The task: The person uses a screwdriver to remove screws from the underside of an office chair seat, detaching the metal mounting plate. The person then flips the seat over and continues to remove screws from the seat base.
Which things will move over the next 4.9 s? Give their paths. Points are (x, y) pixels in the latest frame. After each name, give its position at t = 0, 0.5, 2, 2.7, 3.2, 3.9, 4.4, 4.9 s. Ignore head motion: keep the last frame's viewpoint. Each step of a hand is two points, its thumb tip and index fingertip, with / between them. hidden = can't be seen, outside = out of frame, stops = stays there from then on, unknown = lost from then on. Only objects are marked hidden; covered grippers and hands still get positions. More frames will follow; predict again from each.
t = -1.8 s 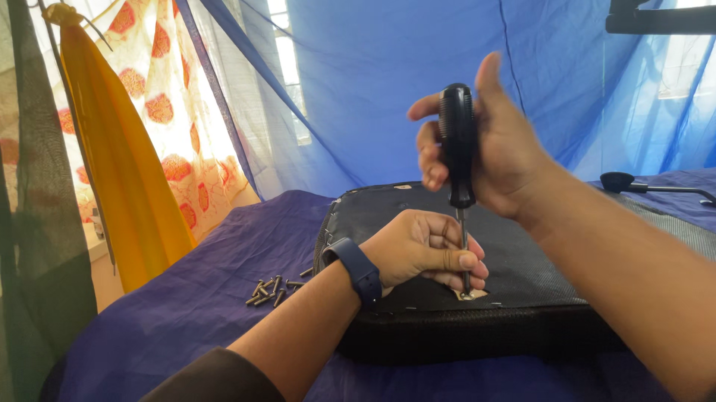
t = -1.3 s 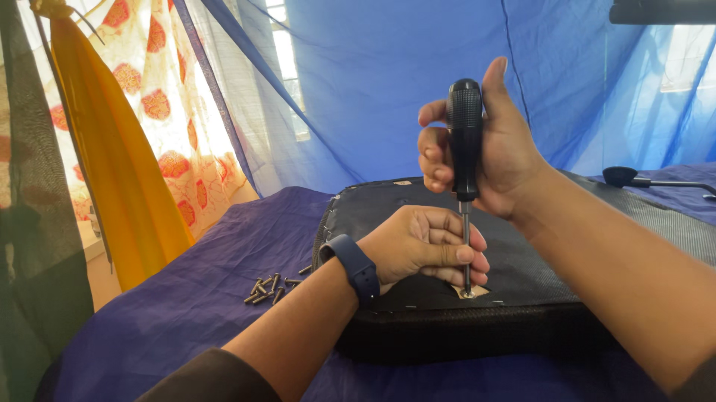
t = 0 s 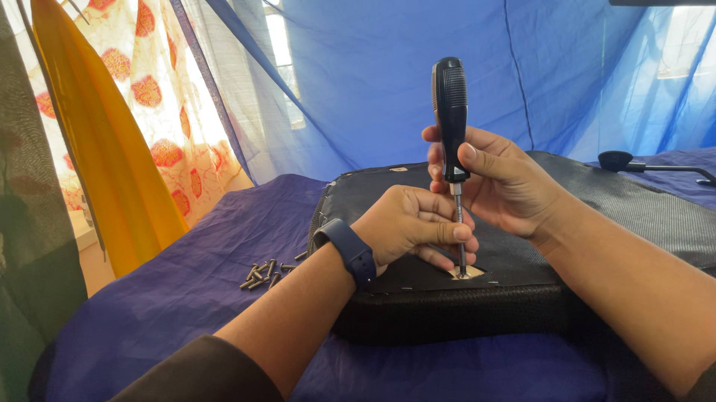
black-handled screwdriver: (455, 166) (458, 169) (471, 166) (462, 171) (457, 173) (453, 173) (450, 175) (468, 173)
small metal screw: (463, 276) (463, 278) (465, 279) (466, 280) (460, 285) (462, 285) (464, 281) (483, 273)
left hand: (467, 226)/(470, 227) (469, 230)/(476, 233) (472, 243)/(471, 242) (470, 231)/(480, 234) (467, 235)/(474, 239) (458, 216)/(472, 221) (458, 223)/(466, 226) (470, 232)/(473, 233)
right hand: (463, 144)/(428, 138) (488, 139)/(432, 149) (502, 17)/(472, 115) (471, 13)/(449, 95) (429, 59)/(433, 87) (431, 56)/(427, 87) (456, 5)/(424, 74) outside/(479, 76)

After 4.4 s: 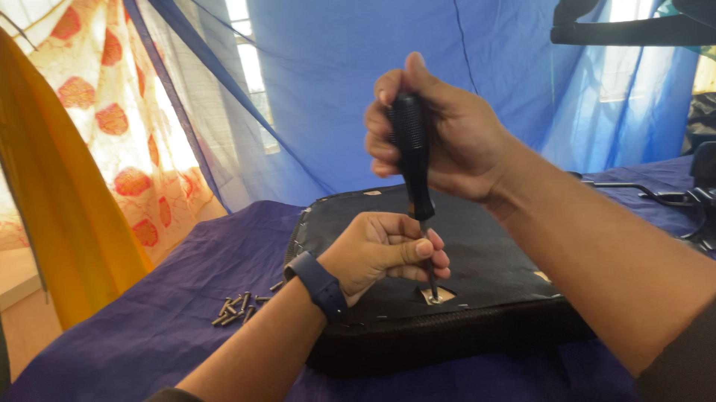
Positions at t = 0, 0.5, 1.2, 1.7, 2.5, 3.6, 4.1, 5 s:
black-handled screwdriver: (420, 197) (435, 195) (442, 188) (430, 189) (412, 195) (412, 195) (416, 192) (416, 183)
small metal screw: (435, 300) (450, 294) (454, 288) (434, 296) (422, 302) (419, 306) (413, 305) (426, 298)
left hand: (430, 242)/(438, 244) (442, 251)/(445, 251) (448, 245)/(448, 254) (438, 243)/(446, 250) (427, 250)/(442, 253) (429, 258)/(445, 254) (425, 259)/(443, 252) (435, 252)/(456, 248)
right hand: (415, 41)/(389, 103) (393, 33)/(438, 107) (437, 18)/(445, 104) (415, 32)/(398, 94) (387, 39)/(346, 115) (371, 63)/(382, 108) (381, 36)/(396, 99) (387, 26)/(352, 104)

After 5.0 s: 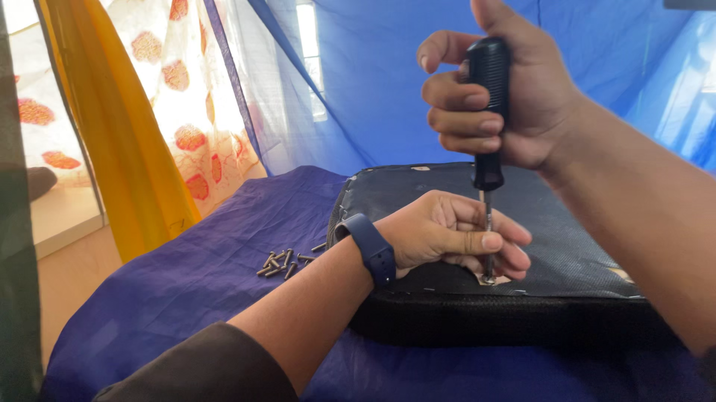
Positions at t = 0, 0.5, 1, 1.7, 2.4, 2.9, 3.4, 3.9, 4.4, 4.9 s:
left hand: (497, 235)/(518, 233) (494, 223)/(514, 214) (495, 230)/(492, 226) (493, 228)/(491, 223) (500, 235)/(504, 230) (496, 244)/(501, 240) (486, 219)/(494, 218) (487, 224)/(490, 220) (490, 224)/(492, 223) (487, 217)/(501, 220)
right hand: outside/(435, 67) outside/(503, 67) outside/(465, 58) outside/(487, 64) (463, 15)/(466, 63) (454, 31)/(458, 65) (472, 13)/(453, 67) (459, 4)/(474, 63) (447, 36)/(452, 73) (494, 11)/(489, 69)

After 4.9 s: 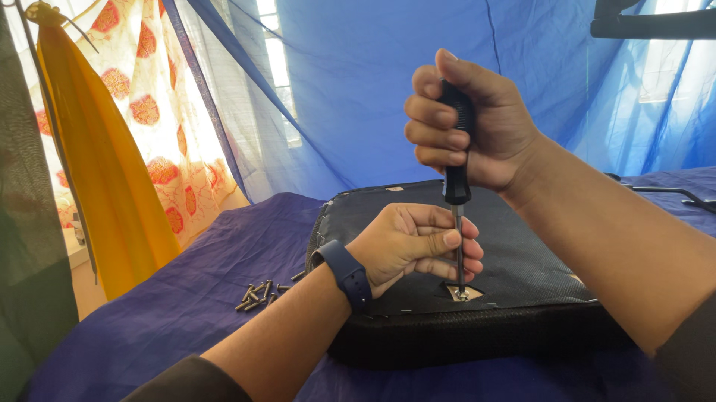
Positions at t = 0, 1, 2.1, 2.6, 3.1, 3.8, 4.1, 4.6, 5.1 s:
left hand: (458, 230)/(472, 232) (464, 241)/(461, 237) (461, 235)/(464, 237) (461, 237)/(467, 236) (463, 244)/(466, 240) (465, 248)/(471, 245) (464, 248)/(480, 241) (462, 238)/(472, 240) (455, 236)/(472, 225)
right hand: (441, 43)/(442, 94) (428, 35)/(425, 73) (446, 27)/(413, 82) (464, 24)/(426, 92) outside/(414, 102) (437, 54)/(431, 95) (429, 61)/(419, 100) (430, 14)/(406, 92) (423, 30)/(449, 85)

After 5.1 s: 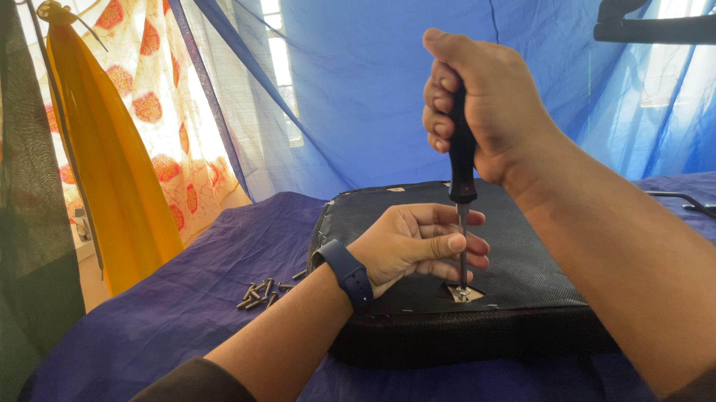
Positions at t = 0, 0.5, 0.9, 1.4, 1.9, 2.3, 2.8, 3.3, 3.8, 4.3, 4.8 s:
black-handled screwdriver: (462, 182) (453, 182) (447, 184) (452, 183) (454, 181) stops
left hand: (458, 236)/(475, 225) (466, 241)/(464, 243) (462, 238)/(477, 242) (458, 237)/(480, 229) (461, 240)/(475, 230) (462, 238)/(468, 233) (468, 248)/(482, 243) (471, 255)/(473, 245) (467, 242)/(469, 238) (469, 247)/(477, 250) (468, 237)/(483, 235)
right hand: (430, 29)/(455, 84) (429, 56)/(424, 91) (410, 57)/(407, 95) (419, 43)/(427, 87) (404, 56)/(422, 81) (429, 43)/(422, 67) (458, 11)/(464, 73) (438, 110)/(432, 107) (476, 145)/(449, 141) (477, 150)/(440, 161) (470, 153)/(444, 167)

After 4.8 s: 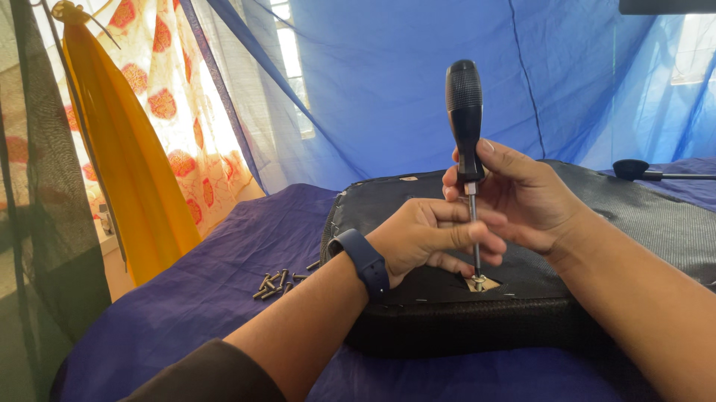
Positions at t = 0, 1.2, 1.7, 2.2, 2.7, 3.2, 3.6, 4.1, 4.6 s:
left hand: (482, 226)/(497, 224) (479, 219)/(488, 234) (479, 218)/(486, 238) (477, 228)/(497, 229) (476, 232)/(496, 230) (479, 231)/(499, 231) (474, 224)/(491, 227) (483, 235)/(482, 235) (488, 303)/(496, 270)
right hand: (483, 141)/(457, 156) (485, 149)/(451, 156) (481, 152)/(438, 143) (483, 146)/(446, 151) (485, 152)/(455, 155) (482, 151)/(444, 152) (491, 150)/(454, 146) (495, 156)/(458, 157) (481, 158)/(447, 154)

